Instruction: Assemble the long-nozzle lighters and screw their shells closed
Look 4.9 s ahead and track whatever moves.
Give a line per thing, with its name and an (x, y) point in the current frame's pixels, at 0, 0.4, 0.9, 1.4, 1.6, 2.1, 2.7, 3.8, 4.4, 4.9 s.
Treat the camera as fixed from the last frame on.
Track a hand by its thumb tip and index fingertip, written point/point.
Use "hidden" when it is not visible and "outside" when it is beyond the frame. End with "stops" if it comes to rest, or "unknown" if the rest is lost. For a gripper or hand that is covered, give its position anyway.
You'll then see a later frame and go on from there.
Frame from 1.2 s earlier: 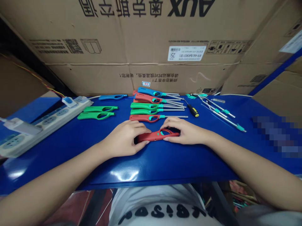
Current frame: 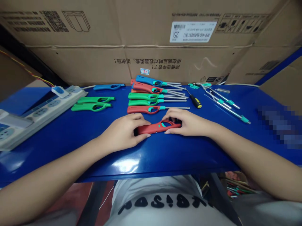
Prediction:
red long-nozzle lighter body: (159, 129) (159, 128) (159, 127) (160, 128) (159, 127) (159, 128) (160, 129) (160, 121) (160, 128) (160, 128)
red lighter shell half: (157, 127) (157, 126) (157, 125) (158, 126) (157, 126) (157, 125) (157, 127) (158, 119) (157, 126) (157, 124)
left hand: (148, 135)/(151, 127) (150, 133)/(151, 125) (151, 131)/(151, 125) (151, 134)/(151, 126) (150, 132)/(150, 125) (153, 133)/(149, 126) (153, 134)/(150, 127) (151, 127)/(150, 124) (152, 133)/(152, 126) (152, 132)/(152, 126)
right hand: (166, 133)/(162, 123) (165, 134)/(163, 123) (166, 130)/(163, 121) (165, 131)/(163, 123) (165, 130)/(162, 121) (165, 127)/(163, 121) (167, 127)/(164, 124) (171, 123)/(171, 119) (168, 131)/(169, 127) (169, 125)/(167, 124)

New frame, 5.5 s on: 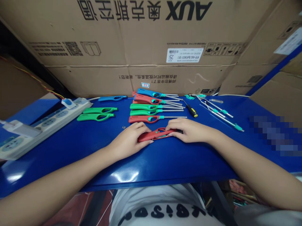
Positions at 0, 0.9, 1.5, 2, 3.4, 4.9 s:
right hand: (169, 134)/(167, 136) (170, 136)/(167, 134) (168, 137)/(165, 130) (169, 136)/(171, 132) (172, 135)/(174, 133) (172, 133)/(174, 132)

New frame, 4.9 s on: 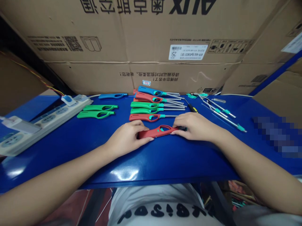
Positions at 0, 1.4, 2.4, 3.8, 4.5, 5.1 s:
red lighter shell half: (156, 132) (156, 132) (156, 130) (155, 121) stops
left hand: (153, 139)/(151, 133) (152, 140)/(148, 134) (153, 136)/(150, 131) (155, 141)/(162, 132) (155, 140)/(162, 133) (155, 140)/(159, 134)
right hand: (172, 133)/(175, 131) (172, 133)/(176, 133) (172, 129)/(173, 128) (168, 129)/(168, 132) (167, 130)/(168, 132) (167, 131)/(167, 134)

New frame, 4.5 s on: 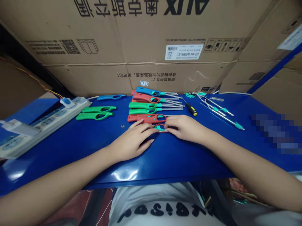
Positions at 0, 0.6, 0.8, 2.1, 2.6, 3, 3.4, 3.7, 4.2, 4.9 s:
red lighter shell half: (152, 120) (152, 120) (152, 120) (152, 120) (152, 120) (152, 120) (152, 120) (152, 120) (151, 123) (152, 126)
left hand: (153, 140)/(160, 133) (153, 139)/(157, 134) (153, 139)/(158, 134) (150, 136)/(158, 136) (149, 135)/(158, 136) (149, 136)/(159, 136) (149, 137)/(159, 137) (150, 137)/(158, 137) (139, 123)/(141, 117) (141, 123)/(142, 122)
right hand: (166, 129)/(166, 131) (165, 131)/(165, 134) (166, 131)/(165, 134) (166, 133)/(166, 136) (164, 133)/(166, 135) (165, 133)/(166, 135) (165, 134)/(167, 136) (165, 133)/(166, 136) (169, 129)/(163, 127) (169, 124)/(167, 124)

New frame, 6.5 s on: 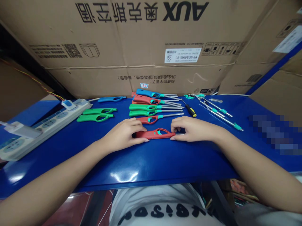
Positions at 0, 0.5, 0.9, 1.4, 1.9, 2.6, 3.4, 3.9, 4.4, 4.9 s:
red long-nozzle lighter body: (157, 136) (157, 136) (158, 135) (157, 135) (155, 135) (155, 134) (156, 130) (155, 131) (156, 129) (156, 133)
left hand: (148, 141)/(147, 134) (145, 138)/(146, 134) (151, 139)/(145, 139) (151, 140)/(147, 139) (152, 128)/(146, 144) (157, 135)/(156, 137) (151, 130)/(155, 140) (148, 128)/(156, 143) (149, 131)/(151, 139) (154, 136)/(152, 142)
right hand: (172, 139)/(176, 136) (170, 139)/(173, 138) (170, 136)/(174, 137) (166, 138)/(174, 137) (164, 139)/(158, 129) (164, 136)/(159, 130) (172, 124)/(168, 122) (170, 126)/(166, 124) (172, 125)/(168, 125) (172, 127)/(169, 129)

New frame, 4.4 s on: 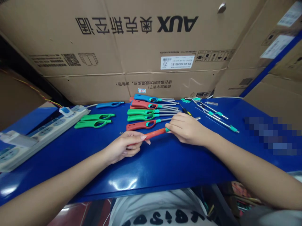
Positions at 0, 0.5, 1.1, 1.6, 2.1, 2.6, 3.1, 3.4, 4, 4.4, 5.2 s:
red long-nozzle lighter body: (155, 134) (154, 138) (159, 136) (166, 139) (163, 143) (166, 142) stops
red lighter shell half: (153, 134) (152, 138) (156, 136) (163, 139) (161, 142) (163, 142) stops
black and yellow screwdriver: (186, 111) (186, 111) (187, 108) (190, 95) (120, 124) (124, 122) (148, 111) (135, 128) (155, 113) (156, 114) (159, 113)
small metal screw: (121, 133) (121, 133) (121, 133) (121, 133) (121, 133) (121, 133) (121, 133) (121, 133) (132, 126) (138, 121) (137, 121)
left hand: (147, 136)/(149, 144) (152, 141)/(151, 147) (146, 142)/(149, 130) (151, 148)/(157, 138) (153, 153)/(160, 139) (154, 153)/(159, 140) (155, 149)/(157, 136) (154, 149)/(158, 140) (141, 127)/(146, 124) (135, 118)/(139, 120) (136, 121)/(142, 125)
right hand: (169, 129)/(166, 129) (170, 131)/(168, 133) (182, 111)/(185, 106) (186, 95)/(184, 94) (131, 122)/(130, 123) (134, 118)/(134, 120) (155, 107)/(151, 108) (147, 123)/(147, 122) (168, 107)/(164, 108) (168, 108)/(164, 110) (172, 105)/(168, 107)

